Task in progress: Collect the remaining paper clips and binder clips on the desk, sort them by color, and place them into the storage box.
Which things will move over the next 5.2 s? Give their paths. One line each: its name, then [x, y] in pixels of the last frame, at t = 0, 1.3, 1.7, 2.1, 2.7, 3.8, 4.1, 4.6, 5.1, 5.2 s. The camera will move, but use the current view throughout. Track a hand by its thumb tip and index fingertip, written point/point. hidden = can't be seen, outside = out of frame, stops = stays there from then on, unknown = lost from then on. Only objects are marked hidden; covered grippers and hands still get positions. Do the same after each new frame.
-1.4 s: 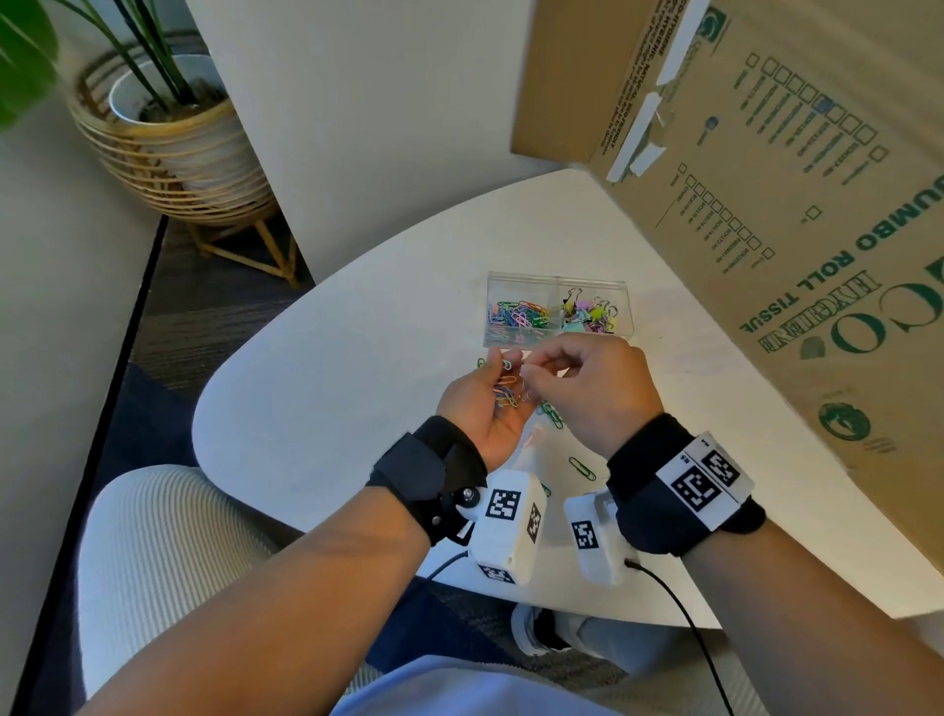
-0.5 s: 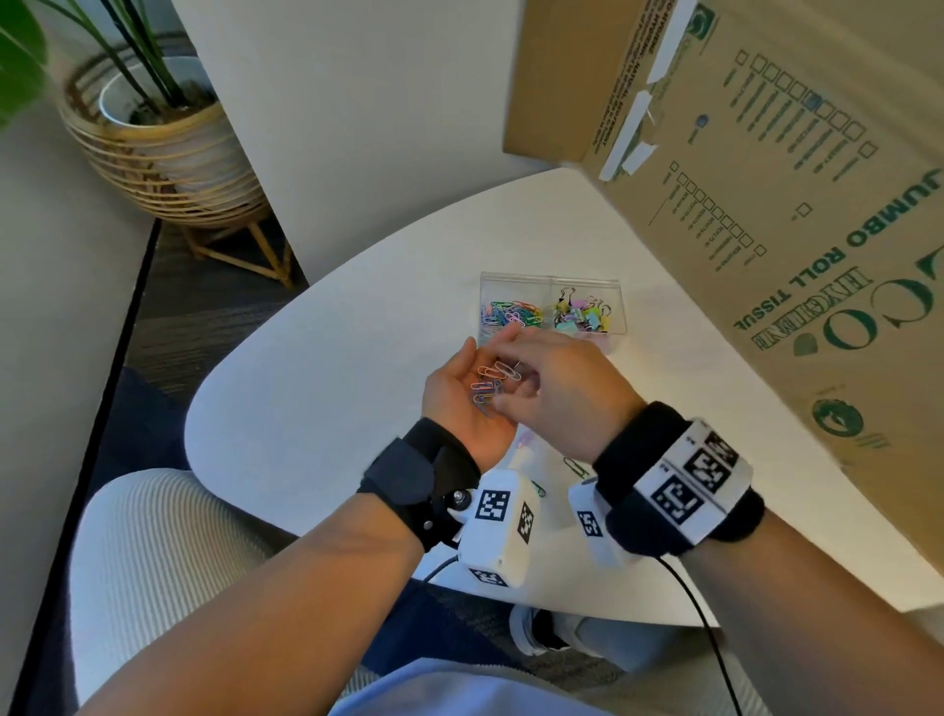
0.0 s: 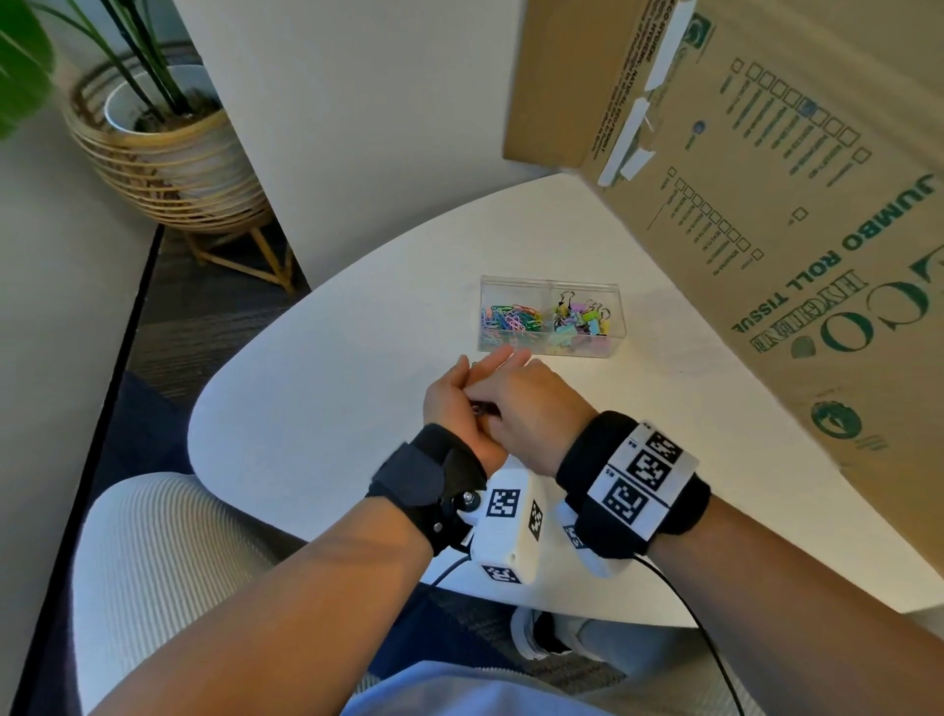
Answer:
bunch of colored paper clips: hidden [500, 416] [500, 410] [500, 410] [520, 410] [513, 418] stops
left hand: [473, 359]/[518, 348] [480, 370]/[518, 368] [478, 346]/[497, 341] [481, 384]/[489, 357] [502, 424]/[510, 395] [502, 395]/[506, 387] [499, 371]/[502, 364] [512, 304]/[515, 297] [515, 358]/[521, 321] [507, 431]/[512, 365]
right hand: [484, 401]/[473, 384] [496, 405]/[480, 401] [517, 279]/[513, 268] [526, 287]/[510, 281] [551, 444]/[537, 444] [543, 400]/[543, 387] [538, 361]/[542, 344] [530, 299]/[532, 278] [574, 393]/[570, 357] [566, 451]/[563, 368]

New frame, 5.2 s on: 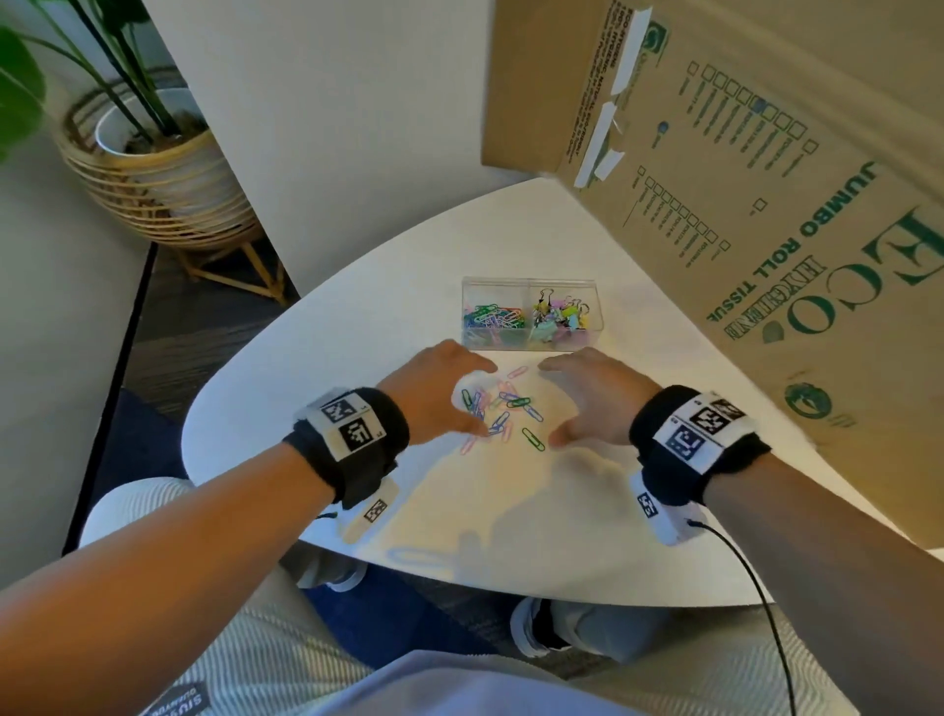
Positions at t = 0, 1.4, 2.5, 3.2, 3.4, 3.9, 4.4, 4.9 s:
left hand: [489, 424]/[493, 361] [473, 308]/[481, 307] [494, 409]/[501, 398] [478, 407]/[487, 398] [466, 390]/[479, 385] [480, 274]/[494, 265] [498, 376]/[486, 357] [478, 407]/[487, 400]
right hand: [547, 441]/[543, 363] [513, 299]/[509, 286] [500, 436]/[518, 381] [522, 407]/[519, 402] [527, 372]/[525, 380] [525, 300]/[511, 298] [530, 439]/[528, 399] [498, 425]/[497, 403]

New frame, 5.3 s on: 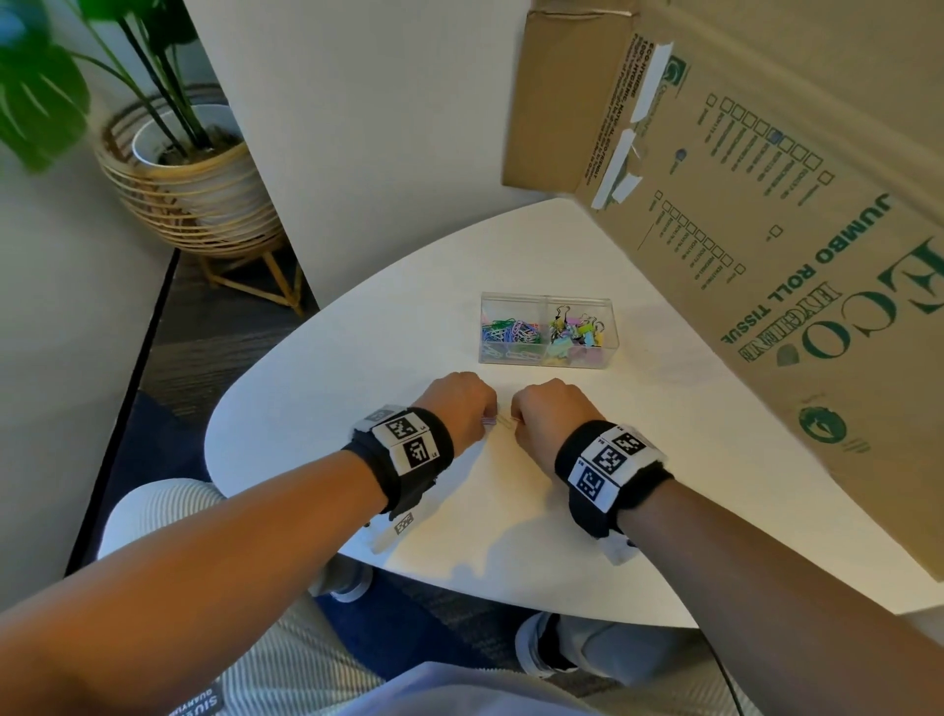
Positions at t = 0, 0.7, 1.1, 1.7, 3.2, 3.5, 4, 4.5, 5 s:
left hand: [482, 416]/[492, 404] [474, 430]/[473, 403] [463, 431]/[459, 417] [512, 331]/[528, 327] [477, 408]/[482, 399] [475, 345]/[477, 332] [506, 295]/[516, 292] [481, 344]/[496, 334] [443, 394]/[451, 385]
right hand: [530, 416]/[525, 419] [536, 408]/[523, 407] [527, 304]/[516, 301] [542, 448]/[549, 439] [547, 453]/[542, 445] [525, 335]/[526, 330] [506, 402]/[496, 400] [501, 438]/[489, 437] [521, 467]/[506, 461]

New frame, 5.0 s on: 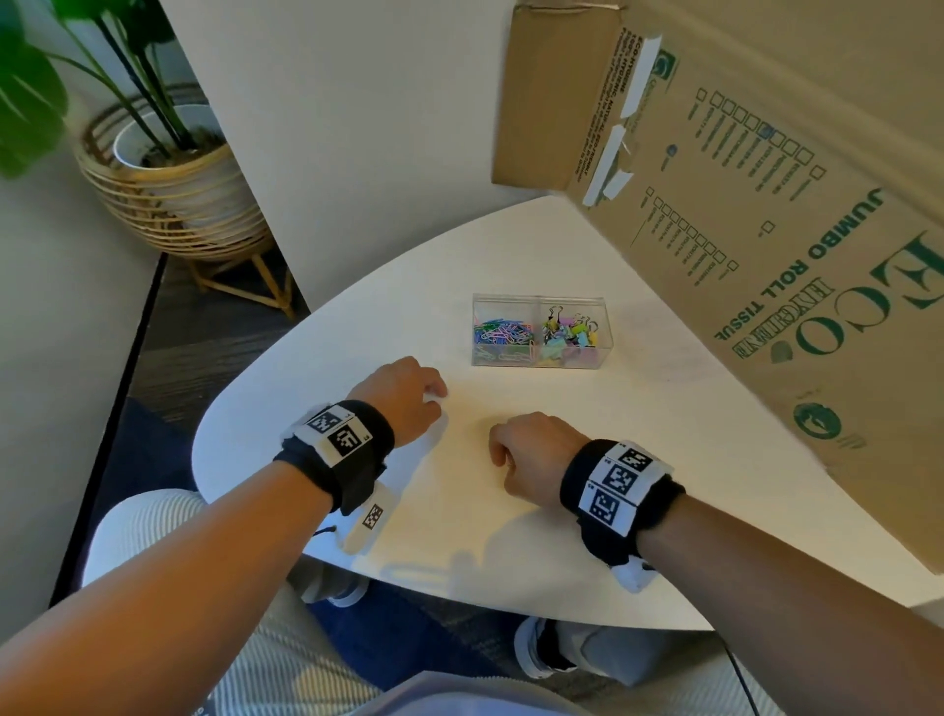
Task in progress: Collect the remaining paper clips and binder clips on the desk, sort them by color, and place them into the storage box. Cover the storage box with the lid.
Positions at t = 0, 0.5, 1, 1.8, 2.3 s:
clear plastic box lid: hidden [526, 271] [539, 266] [546, 313] [541, 320]
left hand: [436, 397]/[443, 388] [449, 308]/[455, 319] [468, 283]/[477, 290] [470, 299]/[486, 304] [498, 329]/[486, 302]
right hand: [516, 470]/[501, 465] [539, 280]/[530, 283] [614, 280]/[604, 274] [619, 294]/[596, 295] [585, 314]/[578, 291]

